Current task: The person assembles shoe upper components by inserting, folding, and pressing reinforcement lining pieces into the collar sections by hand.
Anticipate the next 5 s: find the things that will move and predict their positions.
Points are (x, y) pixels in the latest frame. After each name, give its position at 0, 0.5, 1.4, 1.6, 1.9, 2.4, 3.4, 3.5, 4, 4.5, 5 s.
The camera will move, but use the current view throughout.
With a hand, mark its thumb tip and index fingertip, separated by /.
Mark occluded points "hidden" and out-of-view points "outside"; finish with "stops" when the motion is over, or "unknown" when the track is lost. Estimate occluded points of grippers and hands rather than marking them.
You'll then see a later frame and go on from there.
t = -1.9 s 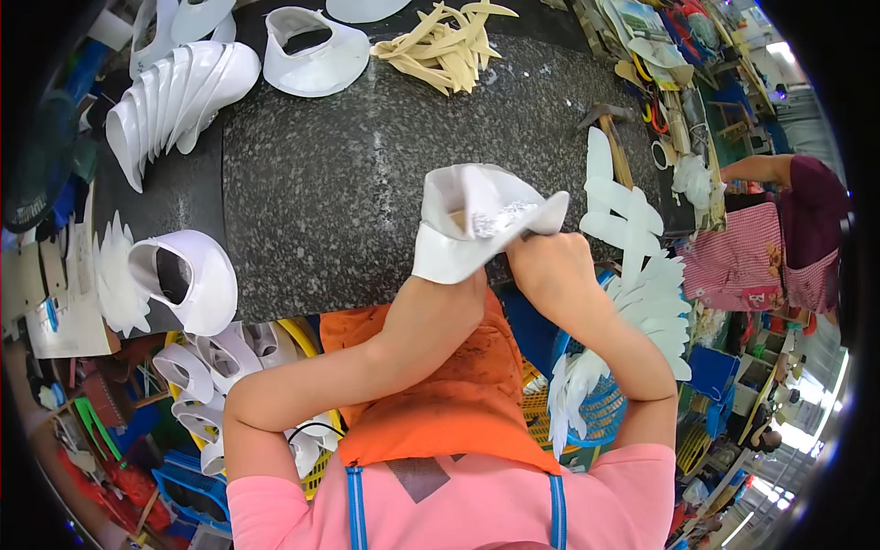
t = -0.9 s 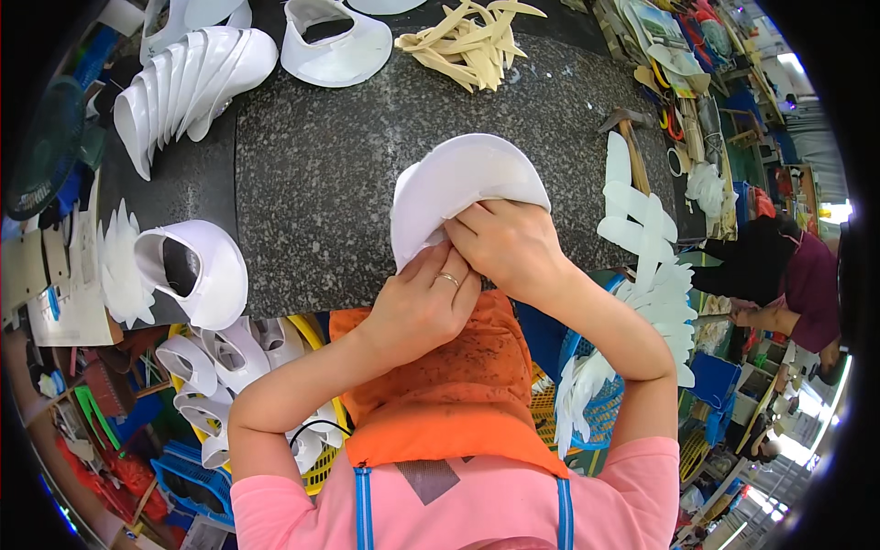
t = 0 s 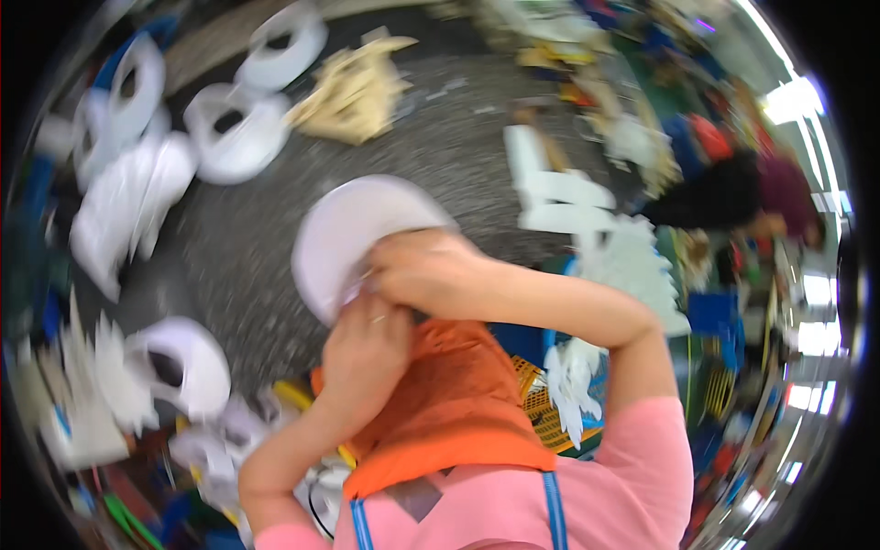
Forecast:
white shoe upper: (357, 243) (325, 229) (309, 219) (304, 214) (324, 213) (319, 203) (310, 205) (311, 208) (323, 211) (327, 222) (325, 212)
left hand: (388, 328)/(389, 309) (370, 306)/(382, 278) (381, 275)/(393, 246) (378, 272)/(391, 240) (375, 280)/(384, 258) (377, 281)/(380, 270) (365, 292)/(370, 257) (366, 289)/(370, 261) (373, 290)/(384, 269) (378, 286)/(384, 264) (361, 282)/(371, 250)
right hand: (391, 294)/(381, 287) (350, 267)/(347, 258) (321, 248)/(322, 237) (319, 248)/(326, 244) (344, 251)/(343, 241) (346, 246)/(349, 240) (327, 249)/(328, 247) (332, 252)/(333, 251) (347, 252)/(347, 246) (359, 264)/(361, 260) (353, 250)/(354, 243)

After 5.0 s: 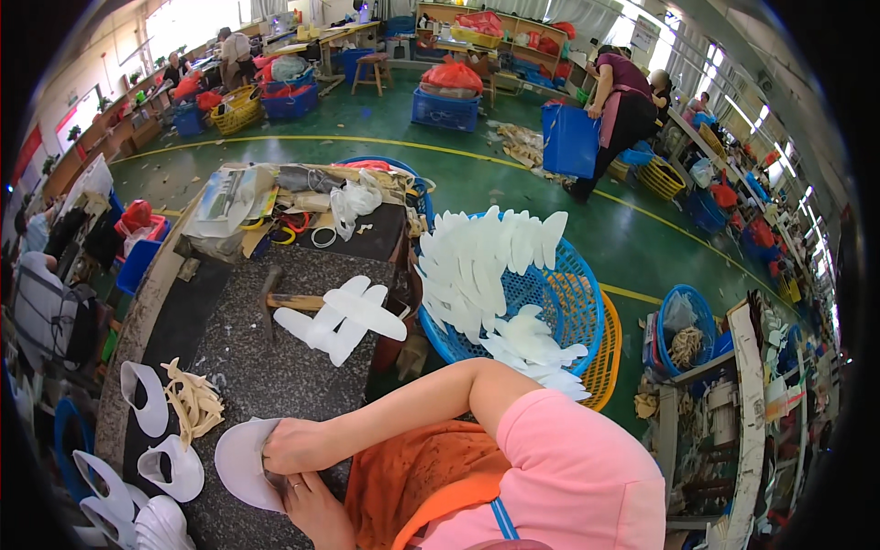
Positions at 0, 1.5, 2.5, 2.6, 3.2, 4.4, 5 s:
white shoe upper: (252, 463) (293, 439) (303, 447) (301, 447) (290, 450) (296, 478) (278, 487)
left hand: (310, 480)/(293, 460) (333, 477)/(321, 463) (338, 509)/(326, 491) (332, 510)/(321, 492) (314, 511)/(305, 497) (330, 541)/(315, 519) (336, 542)/(318, 527)
right hand: (289, 467)/(286, 462) (325, 455)/(306, 456) (342, 465)/(317, 461) (343, 466)/(317, 462) (332, 467)/(301, 461) (329, 494)/(314, 490) (307, 488)/(297, 487)

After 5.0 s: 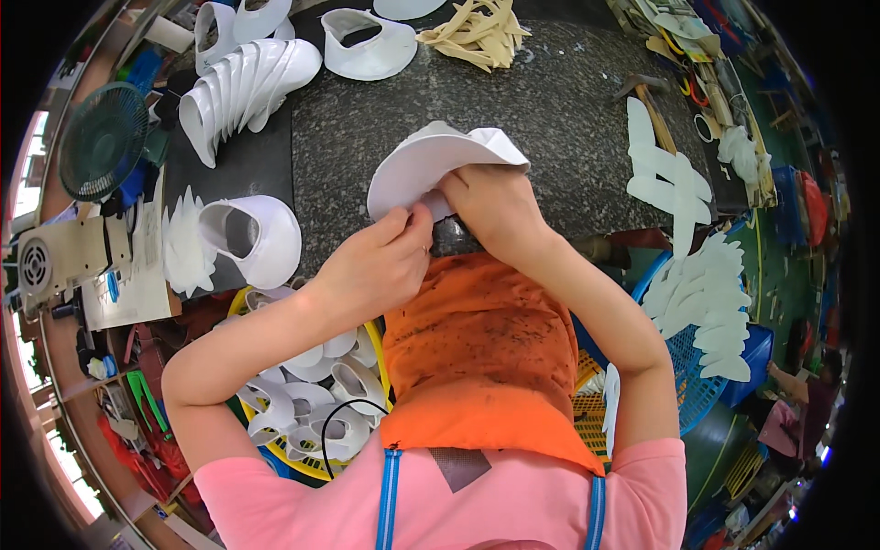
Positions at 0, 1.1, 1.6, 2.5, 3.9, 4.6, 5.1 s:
white shoe upper: (440, 165) (440, 168) (459, 148) (389, 156) (479, 110) (470, 112) (445, 116)
left hand: (401, 261)/(411, 232) (384, 238)/(409, 218) (409, 218)/(442, 191) (387, 240)/(395, 212) (453, 178)/(485, 157) (452, 189)/(481, 169) (436, 192)/(460, 176)
right hand: (455, 200)/(450, 188) (435, 202)/(425, 185) (453, 188)/(451, 177) (405, 186)/(407, 184) (478, 136)/(484, 131) (471, 141)/(476, 138) (445, 149)/(454, 144)

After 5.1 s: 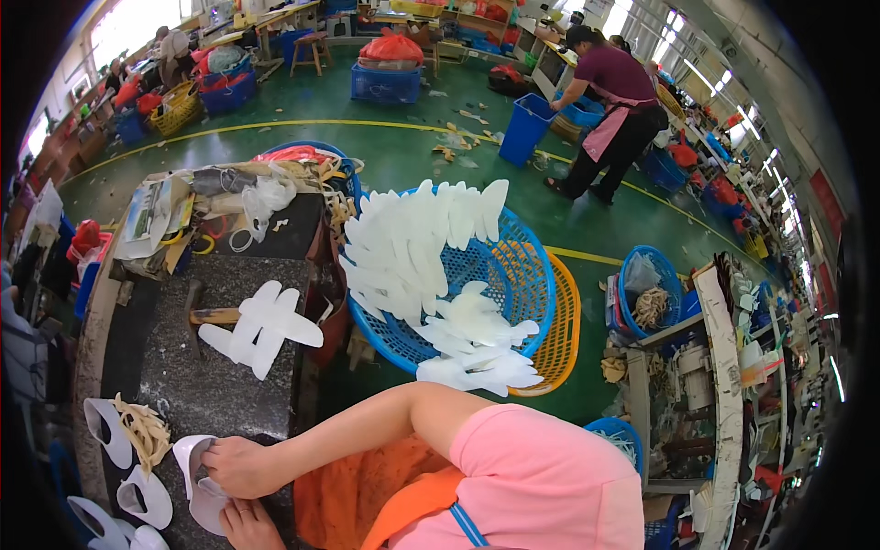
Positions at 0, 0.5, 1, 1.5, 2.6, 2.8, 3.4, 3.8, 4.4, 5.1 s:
white shoe upper: (204, 481) (214, 486) (217, 479) (217, 485) (217, 480) (217, 479) (222, 483) (223, 484) (232, 468) (240, 472)
left hand: (255, 512)/(246, 491) (262, 518)/(252, 501) (231, 491)/(220, 473) (231, 514)/(224, 500) (239, 511)/(230, 498) (239, 515)/(230, 498) (247, 515)/(238, 503) (254, 508)/(240, 499) (263, 500)/(259, 495) (271, 501)/(262, 495)
right hand: (229, 486)/(227, 478) (248, 496)/(250, 489) (258, 494)/(257, 489) (252, 492)/(250, 484) (254, 492)/(250, 484) (255, 485)/(250, 479) (259, 493)/(258, 487) (262, 492)/(259, 486) (274, 468)/(259, 471) (284, 466)/(263, 467)

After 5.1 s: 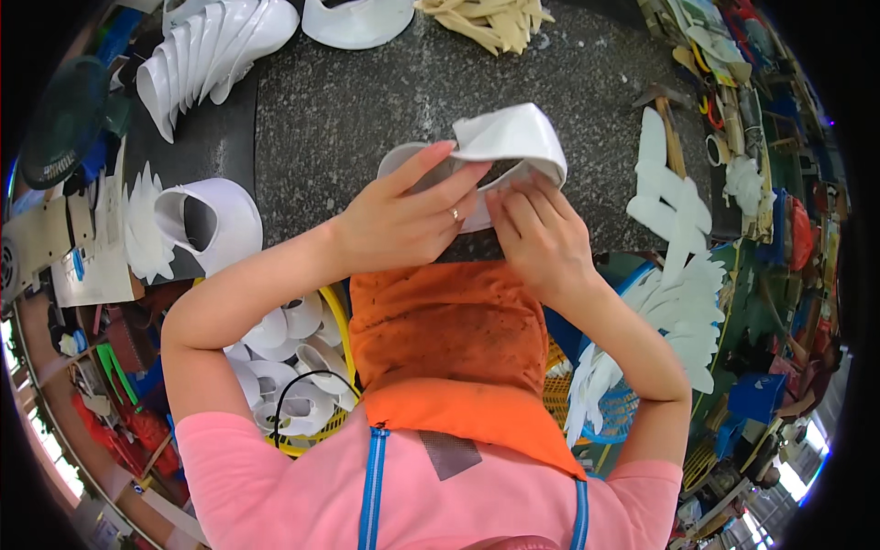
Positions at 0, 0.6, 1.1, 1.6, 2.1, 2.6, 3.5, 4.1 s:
white shoe upper: (481, 159) (444, 173) (464, 145) (462, 174) (448, 149) (439, 167) (450, 182) (448, 186)
left hand: (451, 211)/(457, 198) (390, 224)/(409, 205) (428, 234)/(446, 213) (402, 197)/(410, 179) (405, 205)/(415, 189) (390, 228)/(402, 206) (407, 233)/(423, 210) (415, 233)/(434, 212)
right hand: (508, 227)/(500, 196) (448, 251)/(457, 203) (458, 190)/(461, 173) (472, 179)/(480, 176) (442, 171)/(451, 167) (441, 211)/(447, 210) (461, 248)/(456, 220) (459, 234)/(454, 212)

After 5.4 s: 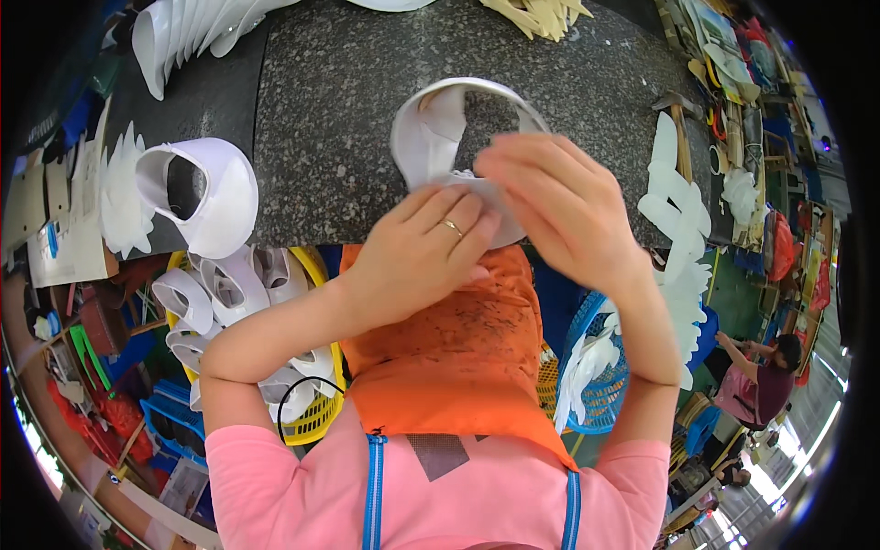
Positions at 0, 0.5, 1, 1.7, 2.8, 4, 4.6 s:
white shoe upper: (465, 154) (478, 139) (479, 142) (468, 150) (447, 164) (456, 153) (449, 149)
left hand: (476, 272)/(483, 224) (472, 220)/(497, 185) (465, 223)/(488, 198) (420, 220)/(438, 202) (410, 256)/(433, 235) (415, 233)/(438, 222) (411, 243)/(428, 229)
right hand: (518, 209)/(503, 173) (537, 203)/(522, 183) (541, 210)/(525, 190) (502, 220)/(486, 205) (475, 255)/(466, 231) (758, 343)/(735, 334) (440, 232)/(452, 228)

